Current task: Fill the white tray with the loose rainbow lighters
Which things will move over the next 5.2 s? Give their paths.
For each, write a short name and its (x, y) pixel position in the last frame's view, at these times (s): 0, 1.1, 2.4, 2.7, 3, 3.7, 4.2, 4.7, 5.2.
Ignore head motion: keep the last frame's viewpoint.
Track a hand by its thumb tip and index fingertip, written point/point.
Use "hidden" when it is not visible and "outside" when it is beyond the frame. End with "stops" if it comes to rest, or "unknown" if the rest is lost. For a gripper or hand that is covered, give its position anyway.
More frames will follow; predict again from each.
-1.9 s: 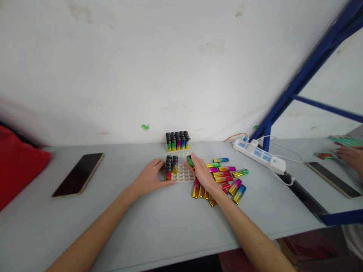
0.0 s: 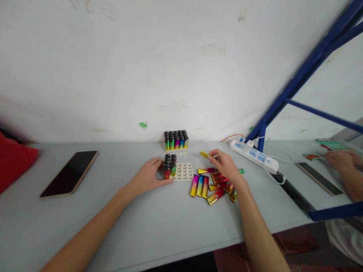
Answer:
green and gold lighter: (208, 156) (194, 160) (175, 170) (172, 170) (172, 173) stops
blue and gold lighter: (218, 159) (218, 159) (218, 159) (218, 159) (214, 158) (204, 156) (194, 163) (193, 164) (190, 159)
right hand: (206, 156)/(208, 157) (185, 154)/(192, 168) (170, 175)/(175, 173) (167, 177)/(174, 173) (200, 158)/(198, 157) (196, 153)/(198, 154) (189, 154)/(192, 164) (191, 150)/(192, 169) (189, 151)/(182, 162)

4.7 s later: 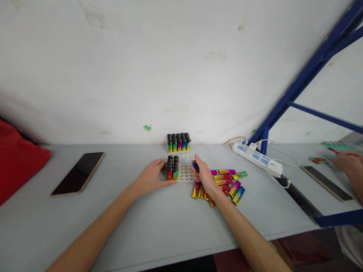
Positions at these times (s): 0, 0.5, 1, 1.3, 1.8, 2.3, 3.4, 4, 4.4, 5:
blue and gold lighter: (196, 166) (193, 161) (187, 160) (184, 161) (182, 161) (182, 161) (182, 161) (182, 161) (182, 161) hidden
magenta and gold lighter: (213, 172) (213, 172) (213, 172) (213, 172) (213, 172) (208, 155) (197, 167) (191, 165) (182, 165) (182, 164)
right hand: (193, 152)/(195, 170) (191, 153)/(185, 164) (184, 156)/(186, 155) (179, 162)/(180, 160) (202, 164)/(199, 161) (206, 155)/(206, 155) (188, 164)/(194, 173) (186, 164)/(188, 170) (182, 169)/(184, 169) (229, 170)/(227, 170)

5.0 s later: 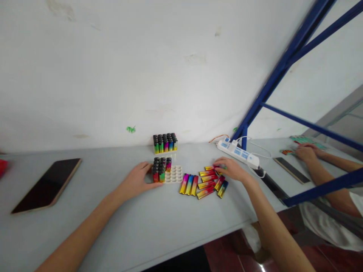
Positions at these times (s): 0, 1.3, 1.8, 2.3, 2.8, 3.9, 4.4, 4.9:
magenta and gold lighter: (213, 167) (186, 159) (186, 163) (185, 164) (177, 166) (169, 167) stops
right hand: (215, 168)/(212, 167) (178, 155)/(185, 167) (177, 160)/(184, 170) (176, 161)/(182, 169) (172, 164)/(175, 170) (190, 161)/(191, 166) (218, 174)/(216, 171) (188, 197)/(188, 174)

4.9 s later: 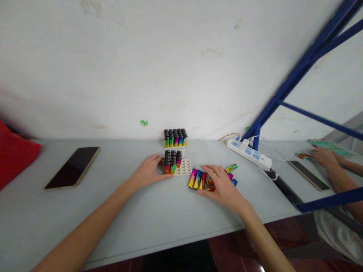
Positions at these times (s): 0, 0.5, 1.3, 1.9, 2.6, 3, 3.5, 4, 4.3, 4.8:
red and gold lighter: (213, 168) (210, 167) (193, 151) (191, 159) (181, 164) (178, 163) stops
red and gold lighter: (218, 175) (218, 175) (218, 175) (218, 175) (218, 175) (216, 174) (215, 174) (222, 152) (196, 146) (188, 161)
right hand: (195, 192)/(196, 169) (215, 170)/(212, 169) (188, 144)/(187, 151) (182, 154)/(187, 163) (176, 164)/(184, 169) (181, 166)/(185, 167) (218, 173)/(216, 172) (222, 145)/(220, 146) (188, 141)/(191, 150) (179, 158)/(186, 167)

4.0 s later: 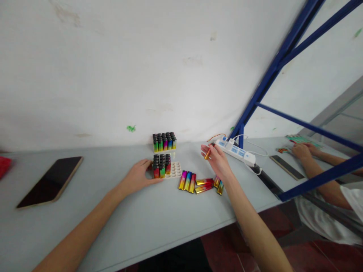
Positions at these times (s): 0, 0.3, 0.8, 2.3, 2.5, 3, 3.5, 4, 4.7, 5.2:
red and gold lighter: (209, 153) (184, 149) (177, 164) (165, 173) stops
green and gold lighter: (218, 165) (218, 165) (218, 165) (218, 165) (219, 164) (189, 153) (180, 161) (176, 160) (172, 162) (172, 160)
right hand: (209, 146)/(208, 147) (177, 144)/(181, 153) (170, 161)/(176, 170) (211, 148)/(210, 154) (217, 158)/(221, 159) (184, 151)/(185, 149) (172, 159)/(180, 169) (173, 160)/(177, 167) (172, 165)/(173, 165) (186, 185)/(187, 173)

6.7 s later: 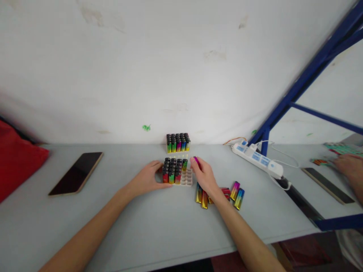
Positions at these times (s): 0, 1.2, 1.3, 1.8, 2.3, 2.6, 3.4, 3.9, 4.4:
red and gold lighter: (223, 190) (223, 190) (223, 190) (223, 190) (223, 190) (223, 190) (219, 185) (218, 182) (222, 179)

